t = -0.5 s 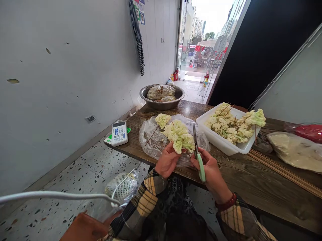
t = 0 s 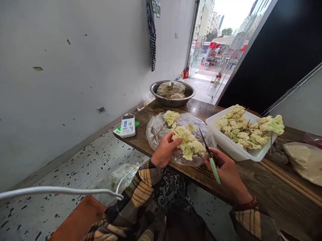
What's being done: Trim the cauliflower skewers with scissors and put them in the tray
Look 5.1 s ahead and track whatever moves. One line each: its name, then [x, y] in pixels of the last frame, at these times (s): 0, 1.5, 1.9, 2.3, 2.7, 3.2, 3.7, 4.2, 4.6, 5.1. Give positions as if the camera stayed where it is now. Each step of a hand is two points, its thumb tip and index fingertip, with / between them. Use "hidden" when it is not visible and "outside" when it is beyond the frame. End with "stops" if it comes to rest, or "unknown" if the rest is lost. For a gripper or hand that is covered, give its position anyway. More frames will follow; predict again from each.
green-handled scissors: [209, 155] [212, 142] [223, 144] [203, 153] [203, 151] [202, 150] [203, 151] [200, 148] [203, 146] [201, 150]
cauliflower skewer: [187, 142] [182, 141] [182, 139] [180, 137] stops
left hand: [182, 138]/[180, 136] [175, 136]/[173, 133] [172, 136]/[171, 134] [173, 136]/[170, 134] [173, 137]/[171, 133] [174, 137]/[171, 134] [172, 136]/[171, 134] [171, 136]/[170, 135] [174, 137]/[172, 134] [174, 137]/[172, 134]
right hand: [204, 161]/[205, 150] [215, 151]/[213, 138] [224, 155]/[223, 141] [209, 161]/[205, 151] [207, 159]/[204, 150] [207, 158]/[205, 154] [208, 160]/[206, 152] [208, 158]/[203, 146] [209, 154]/[205, 145] [208, 157]/[204, 150]

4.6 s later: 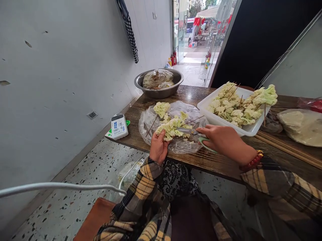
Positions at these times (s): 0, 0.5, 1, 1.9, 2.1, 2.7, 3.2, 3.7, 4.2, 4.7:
green-handled scissors: [196, 133] [195, 137] [196, 138] [187, 140] [187, 140] [188, 141] [186, 138] [184, 140] [184, 139] [187, 140]
right hand: [204, 140]/[198, 132] [203, 143]/[199, 136] [197, 147]/[196, 136] [187, 147]/[188, 141] [189, 147]/[190, 139] [188, 150]/[190, 141] [187, 147]/[189, 138] [185, 147]/[187, 140] [185, 147]/[187, 137] [189, 148]/[188, 140]

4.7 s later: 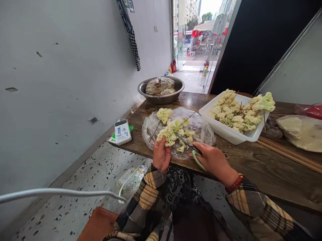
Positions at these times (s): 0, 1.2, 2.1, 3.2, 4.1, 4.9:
green-handled scissors: [190, 145] [199, 136] [200, 135] [197, 141] [203, 146] [207, 142]
cauliflower skewer: [171, 131] [175, 134] [175, 134] [178, 136] [184, 133] [189, 132]
left hand: [166, 135]/[164, 132] [169, 135]/[167, 133] [168, 135]/[168, 134] [168, 133]/[172, 131] [182, 132]/[175, 127] [188, 133]/[179, 128]
right hand: [192, 153]/[192, 145] [209, 141]/[202, 132] [215, 139]/[205, 132] [207, 150]/[200, 139] [211, 155]/[206, 144] [217, 152]/[209, 139]

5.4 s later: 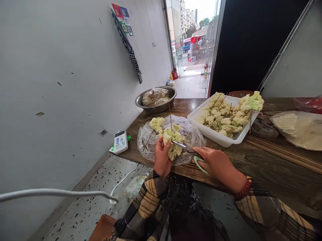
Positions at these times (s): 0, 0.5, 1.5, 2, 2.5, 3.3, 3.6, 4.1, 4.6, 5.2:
green-handled scissors: [189, 150] [187, 150] [179, 130] [167, 128] [184, 124] [186, 119] [176, 127] [178, 127] [181, 130] [179, 138]
cauliflower skewer: [173, 141] [169, 142] [168, 140] [165, 136] [160, 138] [166, 141] [166, 146] [167, 137] [166, 127] [160, 130]
left hand: [170, 141]/[166, 137] [167, 142]/[163, 138] [165, 140]/[161, 134] [166, 137]/[160, 130] [156, 136]/[156, 130] [161, 137]/[164, 130] [162, 141]/[167, 134] [141, 130]/[152, 131] [150, 132]/[151, 128] [151, 125]/[154, 126]
right hand: [196, 159]/[193, 149] [193, 160]/[190, 148] [178, 139]/[179, 129] [169, 135]/[167, 126] [181, 133]/[184, 123] [179, 130]/[183, 120] [180, 136]/[175, 125] [181, 134]/[179, 126] [176, 134]/[178, 129] [172, 139]/[172, 136]

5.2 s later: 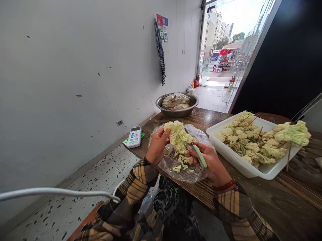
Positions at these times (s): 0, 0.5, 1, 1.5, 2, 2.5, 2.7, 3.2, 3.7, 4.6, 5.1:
green-handled scissors: [196, 150] [196, 145] [202, 152] [204, 150] [201, 149] [201, 148] [200, 149] [201, 150] [198, 150] [197, 153] [202, 149]
cauliflower skewer: [179, 136] [173, 141] [177, 141] [180, 141] [180, 141] [180, 141] [180, 141] [178, 139] [178, 139] [180, 138] [174, 136]
left hand: [171, 129]/[173, 130] [170, 135]/[171, 133] [174, 135]/[177, 130] [180, 134]/[183, 131] [179, 133]/[182, 131] [180, 134]/[183, 131] [181, 134]/[183, 131] [175, 132]/[175, 131] [177, 133]/[176, 133] [179, 137]/[178, 135] [168, 133]/[167, 133]
right hand: [189, 149]/[188, 145] [192, 151]/[194, 142] [202, 160]/[198, 148] [204, 158]/[201, 146] [204, 157]/[201, 147] [202, 156]/[201, 144] [202, 156]/[200, 146] [199, 156]/[199, 145] [202, 157]/[199, 146] [200, 159]/[198, 150] [198, 157]/[198, 147]

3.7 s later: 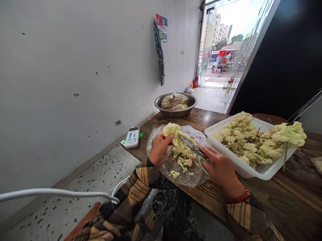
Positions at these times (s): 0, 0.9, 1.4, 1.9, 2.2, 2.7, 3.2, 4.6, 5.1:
green-handled scissors: [196, 151] [196, 153] [200, 150] [218, 144] [202, 149] [202, 149] [196, 153] [206, 146] [212, 145]
cauliflower skewer: [177, 139] [178, 138] [172, 136] [172, 137] [180, 136] [183, 135] [168, 134] [188, 133] [194, 133]
left hand: [176, 134]/[175, 133] [177, 137]/[177, 135] [166, 133]/[165, 133] [165, 134]/[165, 128] [175, 132]/[176, 127] [178, 132]/[179, 127] [159, 128]/[160, 125] [183, 133]/[181, 129] [189, 143]/[184, 137]
right hand: [200, 158]/[197, 146] [198, 160]/[196, 150] [196, 158]/[196, 147] [208, 149]/[212, 138] [194, 157]/[194, 149] [195, 156]/[194, 148] [195, 162]/[194, 148] [198, 152]/[200, 145] [204, 153]/[203, 148]

